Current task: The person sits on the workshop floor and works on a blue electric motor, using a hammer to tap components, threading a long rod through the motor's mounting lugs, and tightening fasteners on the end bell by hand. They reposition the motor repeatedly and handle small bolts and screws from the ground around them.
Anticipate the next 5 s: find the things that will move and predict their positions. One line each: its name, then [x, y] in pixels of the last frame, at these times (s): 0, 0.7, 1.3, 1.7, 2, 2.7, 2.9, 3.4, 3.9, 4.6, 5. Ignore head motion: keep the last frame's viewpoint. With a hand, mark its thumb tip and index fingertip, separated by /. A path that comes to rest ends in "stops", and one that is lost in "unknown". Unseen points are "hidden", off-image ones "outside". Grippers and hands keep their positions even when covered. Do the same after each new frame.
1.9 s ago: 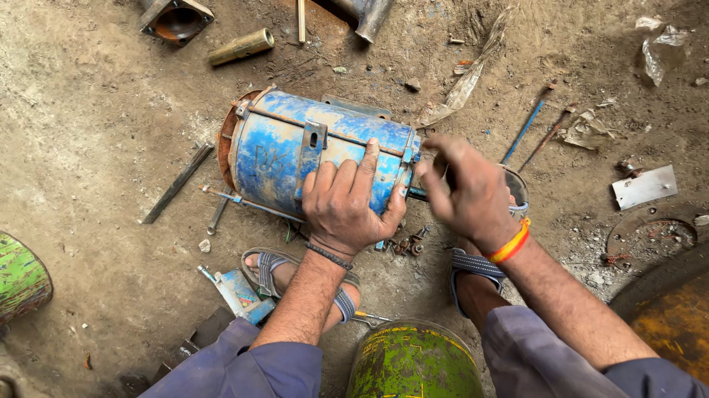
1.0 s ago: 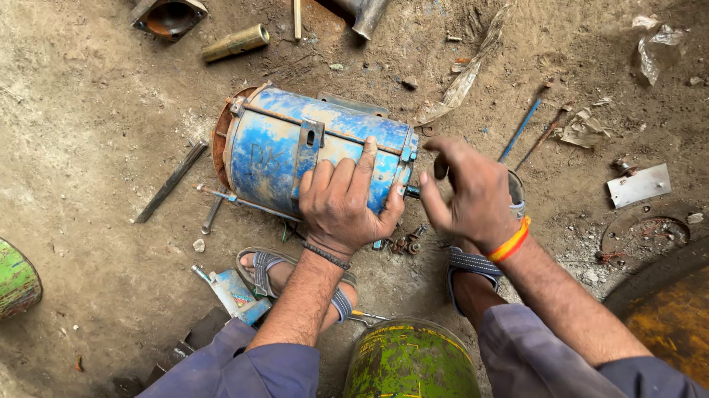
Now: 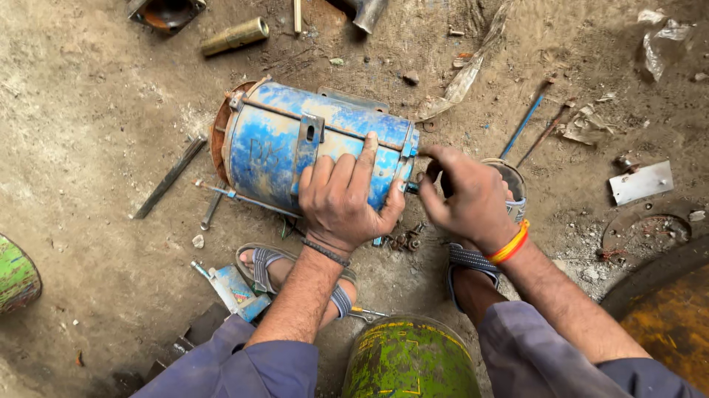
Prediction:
blue electric motor: [312, 149] [307, 169] stops
long grey through-bolt: [249, 200] [249, 200] [249, 200] [249, 200] [249, 200] [268, 215] [274, 220] [278, 219] [293, 214] [307, 195] [314, 194]
left hand: [398, 179]/[373, 132] [451, 250]/[457, 238] [358, 312]/[294, 260] [258, 243]/[265, 238] [172, 206]/[160, 202] [152, 183]/[168, 178] [170, 174]/[166, 170] [170, 165]/[178, 170] [190, 180]/[199, 172] [217, 165]/[221, 168] [226, 166]/[228, 172]
right hand: [427, 174]/[429, 151] [679, 181]/[624, 159] [355, 188]/[370, 199] [369, 227]/[364, 240] [389, 230]/[387, 222] [399, 252]/[406, 249] [355, 238]/[356, 243] [319, 230]/[316, 227] [329, 249]/[327, 245] [363, 239]/[363, 222] [362, 238]/[363, 221]

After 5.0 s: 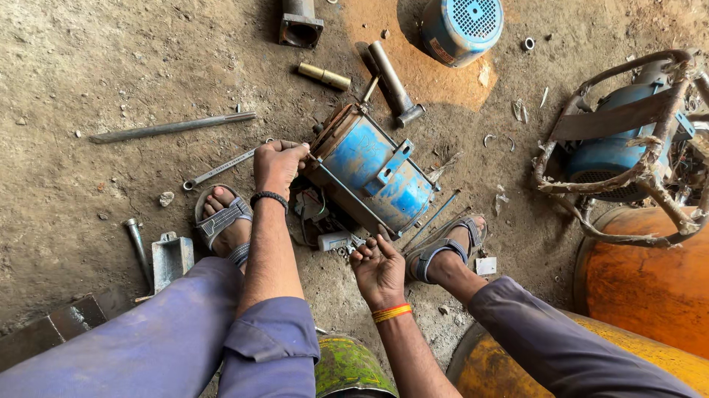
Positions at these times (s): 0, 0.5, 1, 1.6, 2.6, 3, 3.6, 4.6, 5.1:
small metal nut: hidden hidden [389, 253] [381, 249] [397, 242] [395, 244] [397, 243] stops
left hand: [308, 145]/[305, 149] [311, 152]/[305, 152] [307, 171]/[297, 155] [331, 192]/[306, 159] [316, 165]/[310, 157] [319, 162]/[310, 152] [318, 158]/[316, 157] stops
right hand: [381, 236]/[380, 227] [382, 250]/[380, 245] [394, 249]/[391, 240] [390, 248]/[381, 245] [405, 241]/[401, 242] [404, 240]/[400, 241] [404, 244]/[403, 243] [407, 242]/[405, 244] [408, 235]/[404, 248]

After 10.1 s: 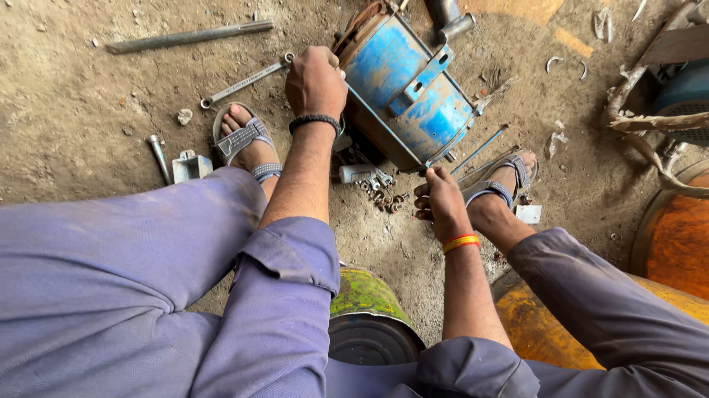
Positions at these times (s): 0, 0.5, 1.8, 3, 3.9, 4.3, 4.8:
long blue threaded rod: [480, 148] [480, 148] [480, 148] [480, 149] hidden hidden [389, 182]
left hand: [336, 70]/[336, 64] [335, 72]/[335, 66] [312, 117]/[305, 113] [348, 172]/[320, 131] [386, 91]/[397, 119] [332, 79]/[347, 110] [366, 93]/[373, 109]
right hand: [432, 171]/[423, 175] [432, 170]/[423, 178] [403, 195]/[407, 195] [432, 175]/[443, 193] [437, 138]/[428, 143] [405, 165]/[397, 172] [395, 171]/[372, 184]

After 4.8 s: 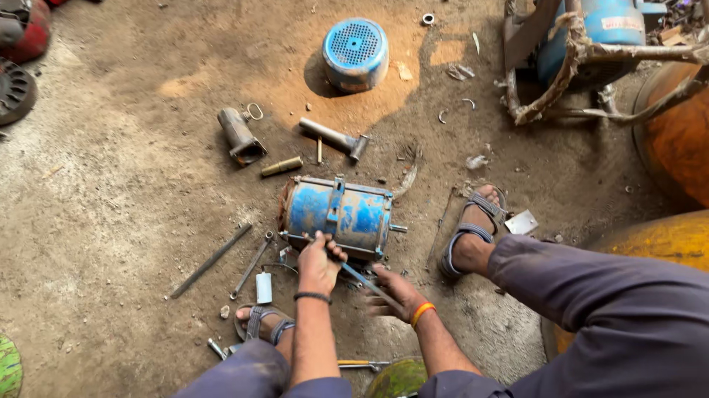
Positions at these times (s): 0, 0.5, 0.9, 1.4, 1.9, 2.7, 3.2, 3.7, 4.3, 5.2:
blue electric motor: [336, 216] [336, 216] [336, 216] [340, 206] [341, 204] [337, 179] [339, 182] [339, 187] [337, 179] [327, 168]
long blue threaded rod: [360, 279] [358, 201] [249, 167] [261, 189] [263, 200] [257, 177] [254, 189] [255, 185] [255, 184] [272, 184]
left hand: [320, 227]/[330, 234] [300, 185]/[304, 180] [201, 171]/[192, 169] [223, 185]/[211, 182] [226, 188]/[213, 187] [263, 186]/[260, 193] [263, 202]/[261, 216] [262, 198]/[260, 210] [263, 197]/[259, 209] [285, 190]/[287, 203]
right hand: [375, 263]/[366, 283] [395, 211]/[396, 204] [412, 110]/[410, 106] [402, 214]/[401, 224] [399, 213]/[401, 226] [320, 181]/[306, 174] [336, 186]/[313, 176] [328, 190]/[309, 184] [320, 185]/[307, 184] [330, 214]/[329, 184]

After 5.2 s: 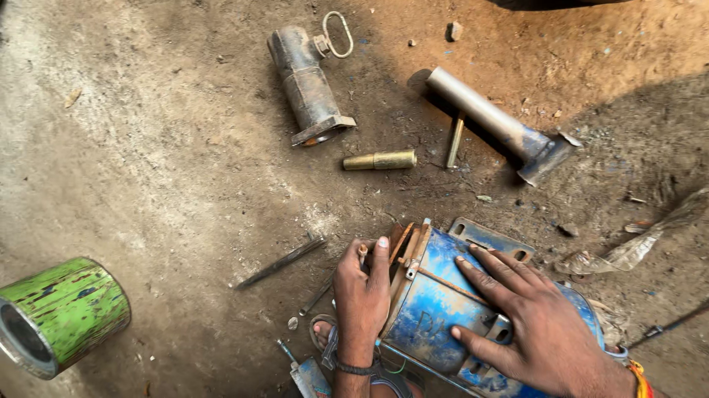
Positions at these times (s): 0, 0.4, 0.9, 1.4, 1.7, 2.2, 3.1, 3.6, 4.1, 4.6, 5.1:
blue electric motor: [487, 315] [491, 314] [485, 317] [484, 309] [481, 299] [476, 298] [477, 288] [477, 291] [470, 295] [477, 299] [480, 301]
long blue threaded rod: [362, 255] [379, 279] [274, 204] [329, 209] [336, 204] [336, 202] [348, 210] [346, 208] [343, 196] [351, 195] [353, 190]
left hand: [382, 242]/[383, 254] [387, 258]/[386, 250] [220, 222]/[248, 217] [276, 189]/[290, 200] [288, 177]/[300, 190] [285, 173]/[298, 187] [343, 201]/[343, 208] [341, 200]/[343, 208] [368, 203]/[364, 202] [384, 206]/[380, 207] [397, 212]/[394, 210]
right hand: [459, 337]/[465, 257] [462, 329]/[458, 255] [454, 329]/[455, 254] [460, 357]/[486, 289] [478, 329]/[471, 297] [476, 327]/[472, 302] [446, 237]/[417, 219] [452, 236]/[415, 220] [447, 238]/[419, 221] stops

